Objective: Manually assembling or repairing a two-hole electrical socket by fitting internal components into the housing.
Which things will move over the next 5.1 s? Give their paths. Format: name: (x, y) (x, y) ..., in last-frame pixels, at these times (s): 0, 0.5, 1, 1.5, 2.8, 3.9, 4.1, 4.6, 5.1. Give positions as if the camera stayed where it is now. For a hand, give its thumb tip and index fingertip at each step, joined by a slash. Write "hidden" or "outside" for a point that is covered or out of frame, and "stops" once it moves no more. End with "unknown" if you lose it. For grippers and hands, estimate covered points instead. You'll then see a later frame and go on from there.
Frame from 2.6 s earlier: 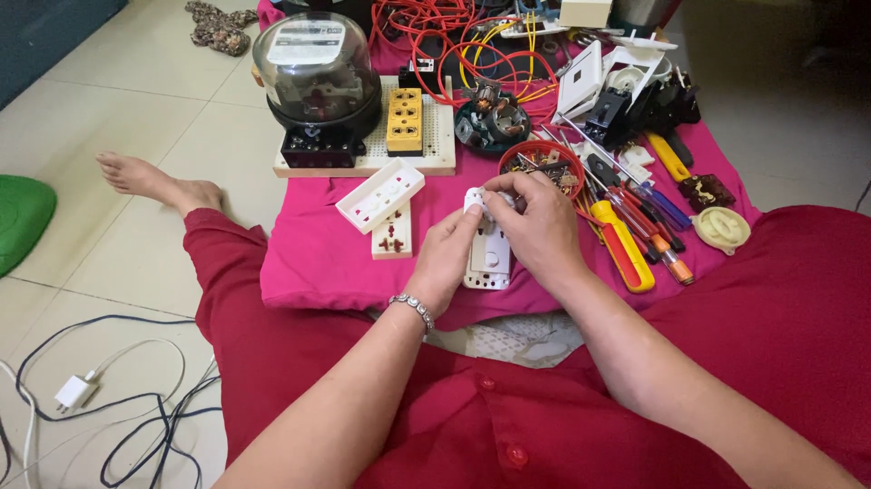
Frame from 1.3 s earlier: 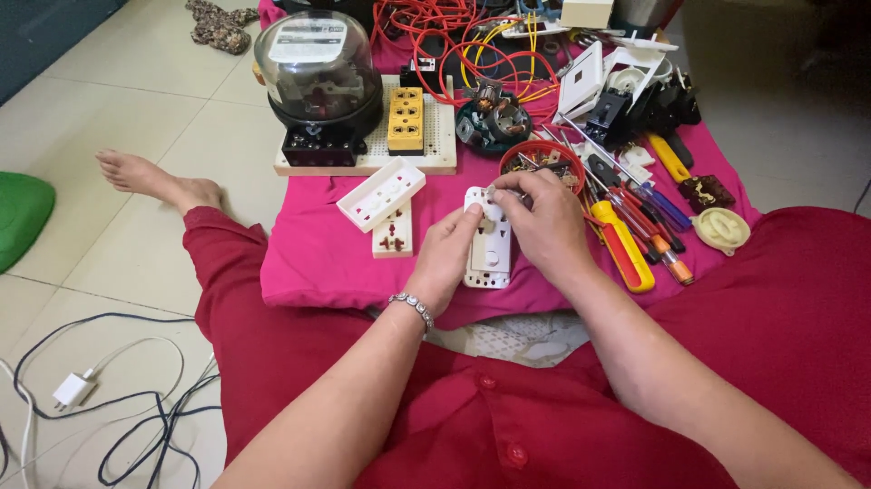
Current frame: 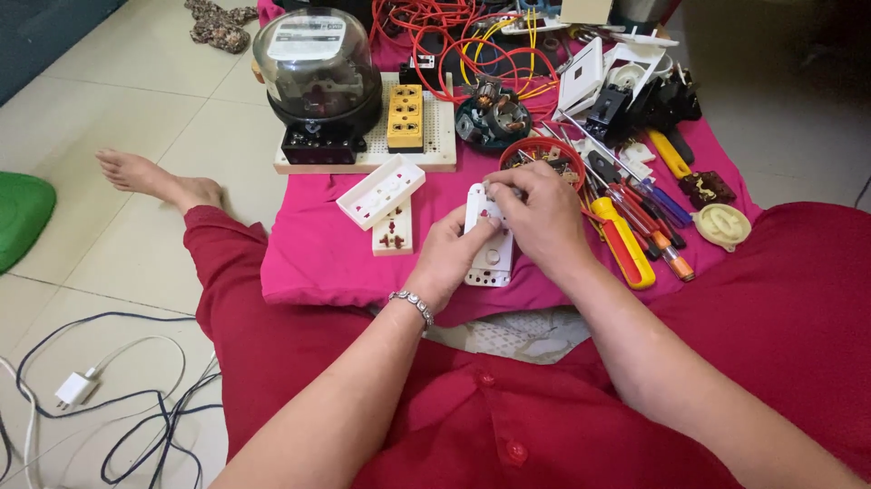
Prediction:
small white cleaning wad: hidden (502, 192) (498, 192) (511, 192) hidden (495, 194) (494, 187) (485, 192) (496, 217)
left hand: (501, 222)/(501, 218) (503, 221)/(501, 217) (505, 226)/(503, 220) (504, 226)/(505, 223) (497, 223)/(500, 220) (496, 223)/(498, 220) (485, 215)/(485, 210) (476, 200)/(479, 201) (467, 198)/(472, 198)
right hand: (495, 189)/(489, 178) (511, 186)/(509, 177) (504, 189)/(504, 184) (520, 185)/(515, 191) (493, 182)/(491, 179) (501, 184)/(501, 182) (501, 185)/(498, 184) (489, 193)/(489, 189) (493, 206)/(493, 200)

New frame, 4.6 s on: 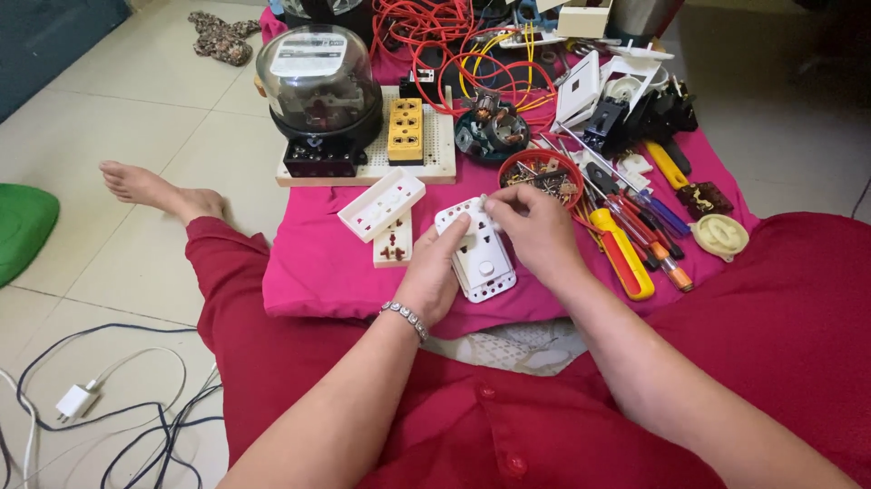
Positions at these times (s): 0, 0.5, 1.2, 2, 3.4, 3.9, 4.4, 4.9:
small white cleaning wad: (485, 205) (495, 229) (503, 241) (472, 226) (470, 232) (476, 221) stops
left hand: (475, 213)/(479, 214) (467, 211)/(472, 211) (467, 210)/(471, 210) (446, 201)/(472, 202) stops
right hand: (488, 206)/(488, 202) (492, 219)/(492, 212) (495, 229)/(498, 222) (473, 218)/(480, 214) (470, 216)/(481, 211) (476, 215)/(483, 209) stops

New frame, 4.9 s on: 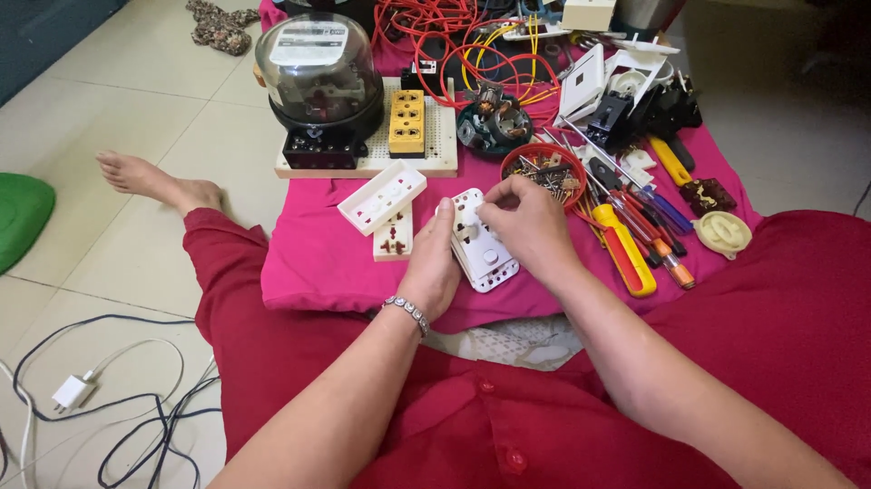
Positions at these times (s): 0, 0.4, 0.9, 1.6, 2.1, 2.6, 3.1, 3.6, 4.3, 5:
left hand: (453, 197)/(477, 203) (454, 197)/(478, 204) (456, 198)/(478, 203) (452, 195)/(475, 201) (455, 197)/(478, 205) (457, 195)/(479, 202) (461, 196)/(482, 207) (461, 196)/(483, 207) (460, 193)/(486, 207) (470, 191)/(489, 212)
right hand: (480, 212)/(484, 204) (480, 211)/(486, 204) (486, 210)/(486, 204) (491, 234)/(475, 199) (487, 210)/(489, 195) (483, 214)/(484, 203) (484, 215)/(485, 203) (486, 212)/(485, 200) (465, 222)/(463, 213) (484, 207)/(486, 203)

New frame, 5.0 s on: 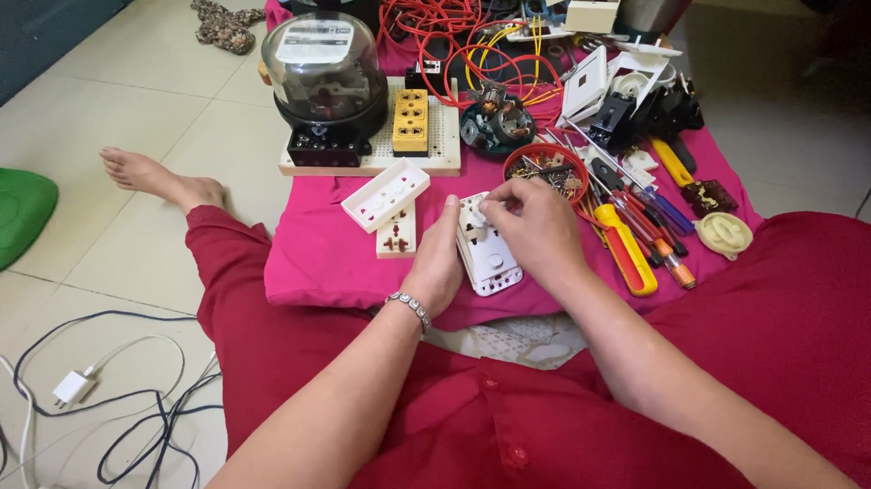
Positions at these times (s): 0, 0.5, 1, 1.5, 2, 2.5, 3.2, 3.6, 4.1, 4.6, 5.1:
small white cleaning wad: (478, 215) (461, 222) (474, 217) (486, 211) (471, 225) (472, 224) (493, 204) (473, 222) (479, 222) (479, 239) (484, 244)
left hand: (474, 190)/(493, 211) (475, 189)/(495, 213) (456, 195)/(479, 201) (447, 195)/(470, 197) (453, 194)/(472, 198) (452, 197)/(474, 202) (457, 195)/(473, 202) (440, 195)/(462, 197) stops
right hand: (487, 207)/(490, 202) (467, 215)/(471, 210) (462, 230)/(462, 221) (493, 207)/(498, 202) (474, 216)/(481, 212) (476, 217)/(483, 214) (497, 204)/(503, 201) (477, 219)/(481, 211) (484, 217)/(488, 208) (482, 236)/(483, 224) (488, 239)/(488, 227)

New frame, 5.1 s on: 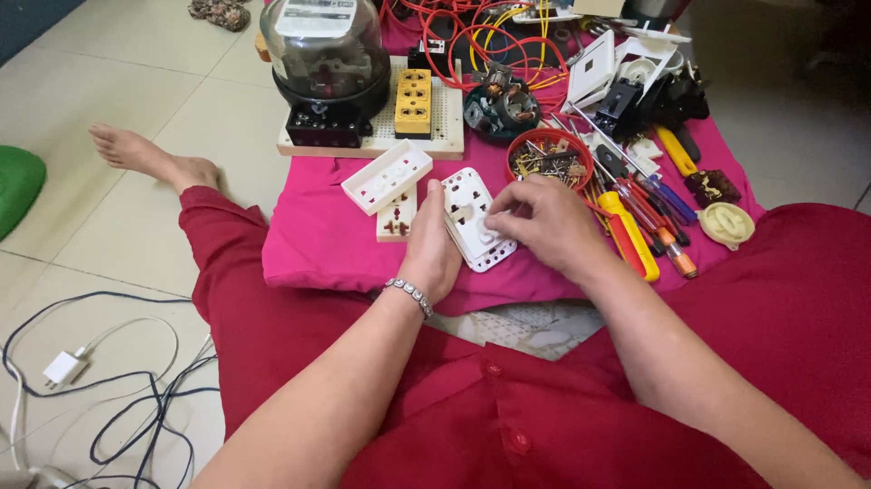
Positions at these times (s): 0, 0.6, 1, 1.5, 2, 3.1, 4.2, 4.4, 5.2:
white socket plate with round knob: (475, 220) (475, 220) (472, 219) (469, 218) (476, 220) (478, 224) (483, 229) (473, 223) (469, 194)
small white cleaning wad: (486, 231) (496, 231) (503, 239) (494, 247) (507, 223) (504, 216) (507, 215) (513, 239) (513, 215)
left hand: (440, 179)/(461, 180) (440, 177)/(459, 182) (435, 182)/(455, 182) (435, 180)/(456, 182) (434, 179)/(455, 182) (447, 179)/(463, 183) (458, 179)/(471, 187) (439, 177)/(458, 185) (430, 147)/(452, 154)
right hand: (491, 226)/(491, 213) (498, 228)/(500, 218) (504, 238)/(507, 226) (496, 245)/(501, 236) (509, 221)/(515, 213) (500, 210)/(504, 204) (503, 206)/(508, 202) (504, 231)/(508, 225) (508, 203)/(505, 206)

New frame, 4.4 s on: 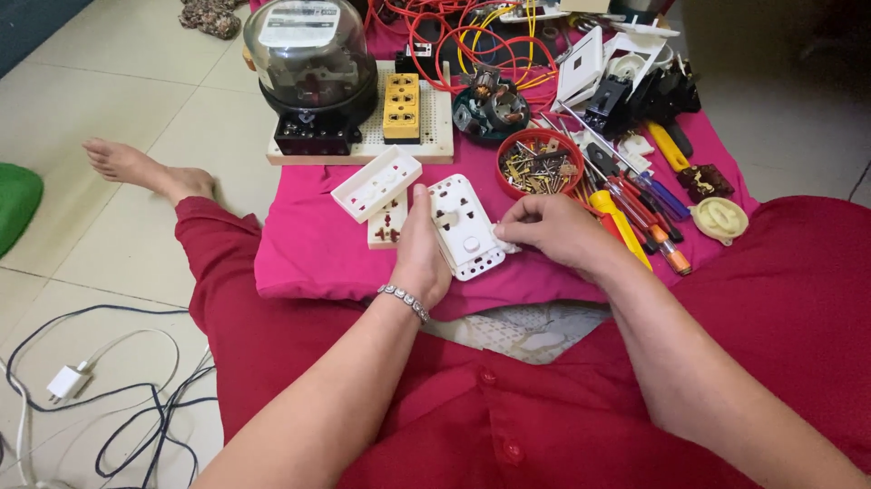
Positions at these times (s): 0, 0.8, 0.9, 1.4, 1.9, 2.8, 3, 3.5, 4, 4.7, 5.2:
white socket plate with round knob: (464, 227) (459, 198) (451, 192) (472, 187) (460, 198) (443, 185) (446, 190) (447, 194) (439, 192) (468, 182) (441, 178)
small white cleaning wad: (505, 242) (504, 218) (497, 215) (525, 192) (516, 189) (487, 201) (493, 195) (499, 199) (479, 214) (502, 212) (488, 206)
left hand: (427, 182)/(449, 188) (417, 153)/(441, 158) (403, 148)/(424, 153) (500, 164)/(479, 168) (472, 169)/(479, 190) (464, 170)/(461, 185) (471, 172)/(466, 190) (473, 178)/(469, 194) (462, 178)/(456, 189) (496, 186)/(508, 194) (473, 182)/(476, 181)
right hand: (495, 234)/(500, 227) (498, 206)/(496, 209) (494, 206)/(492, 211) (522, 180)/(520, 182) (513, 180)/(518, 170) (489, 208)/(488, 195) (497, 198)/(499, 187) (503, 202)/(503, 190) (484, 220)/(484, 206) (499, 200)/(500, 211) (479, 220)/(479, 195)

